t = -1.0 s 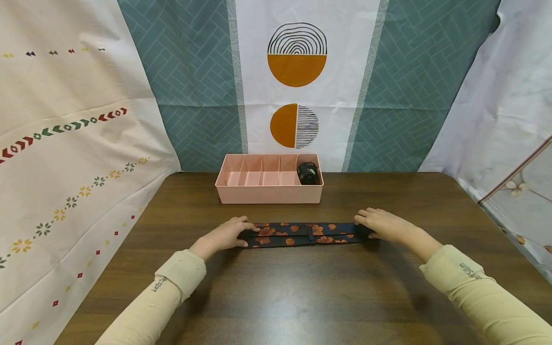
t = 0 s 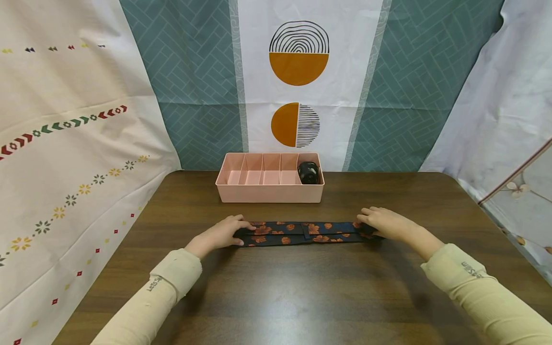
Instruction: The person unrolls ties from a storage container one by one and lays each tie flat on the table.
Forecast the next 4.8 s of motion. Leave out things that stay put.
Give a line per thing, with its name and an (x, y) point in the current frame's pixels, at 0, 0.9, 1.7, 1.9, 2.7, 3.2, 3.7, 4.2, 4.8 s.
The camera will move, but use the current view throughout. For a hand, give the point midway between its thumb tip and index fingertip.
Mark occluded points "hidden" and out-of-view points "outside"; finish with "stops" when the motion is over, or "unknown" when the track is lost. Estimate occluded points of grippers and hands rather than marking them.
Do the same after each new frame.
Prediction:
navy tie with orange flowers: (307, 233) (309, 232) (311, 232) (311, 232) (315, 232) (317, 231) (318, 232) stops
right hand: (364, 231) (371, 228) (375, 228) (377, 228) (384, 229) (390, 227) (393, 229) (398, 227) (402, 228)

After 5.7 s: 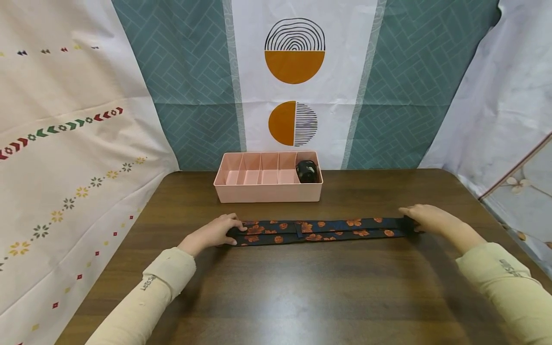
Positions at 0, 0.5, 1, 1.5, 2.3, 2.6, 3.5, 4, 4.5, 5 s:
navy tie with orange flowers: (323, 230) (326, 230) (328, 230) (329, 231) (332, 230) (332, 230) (335, 231) (336, 230) (338, 230) (342, 230)
right hand: (406, 223) (413, 229) (416, 227) (419, 226) (427, 224) (430, 222) (435, 228) (439, 225) (449, 226) (461, 225)

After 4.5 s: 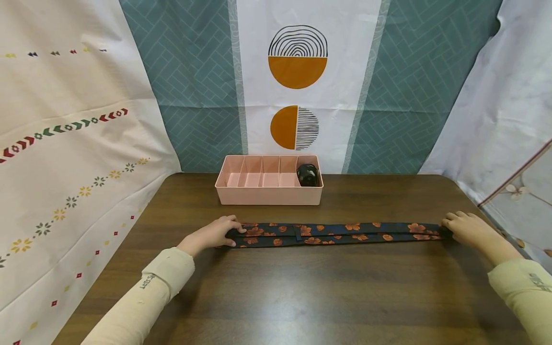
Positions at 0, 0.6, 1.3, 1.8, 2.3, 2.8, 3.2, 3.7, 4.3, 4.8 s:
left hand: (237, 240) (237, 240) (235, 241) (235, 240) (236, 238) (240, 227) (249, 207) (267, 188) (280, 183) (281, 187)
right hand: (448, 231) (460, 231) (457, 226) (458, 227) (457, 227) (435, 223) (402, 211) (353, 206) (323, 188) (309, 175)

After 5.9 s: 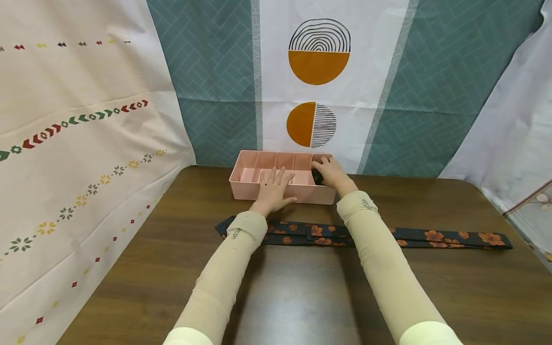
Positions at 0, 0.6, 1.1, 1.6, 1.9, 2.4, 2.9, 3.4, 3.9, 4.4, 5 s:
black tie with pale leaf print: (317, 176) (317, 177) (318, 174) (322, 172) (324, 171) (326, 171) (326, 170) (329, 177) (330, 194) (325, 220) (322, 241)
right hand: (314, 174) (314, 176) (315, 174) (319, 171) (320, 170) (323, 168) (323, 167) (326, 172) (326, 190) (320, 215) (317, 235)

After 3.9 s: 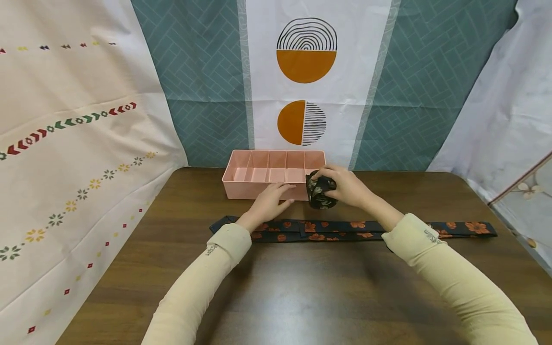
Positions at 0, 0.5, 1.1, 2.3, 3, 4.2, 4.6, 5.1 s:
black tie with pale leaf print: (321, 191) (317, 217) (314, 237) (308, 257) (303, 265) (312, 266) (314, 266) (319, 268)
left hand: (292, 194) (293, 209) (295, 227) (295, 253) (289, 262) (295, 271) (300, 271) (308, 271)
right hand: (316, 187) (311, 211) (309, 232) (307, 254) (309, 257) (317, 263) (320, 262) (324, 258)

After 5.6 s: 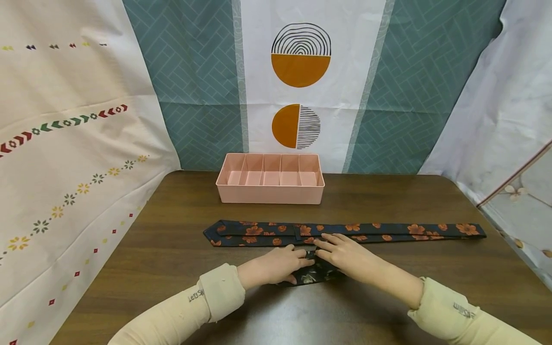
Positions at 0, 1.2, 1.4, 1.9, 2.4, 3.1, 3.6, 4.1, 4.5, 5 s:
black tie with pale leaf print: (317, 270) (312, 269) stops
left hand: (304, 276) (293, 277) (293, 277) (287, 277) (285, 277) (278, 277) (275, 276) (270, 277) (274, 278) (273, 282)
right hand: (323, 259) (325, 264) (326, 264) (327, 263) (327, 263) (327, 263) (332, 263) (334, 263) (337, 265) (339, 266)

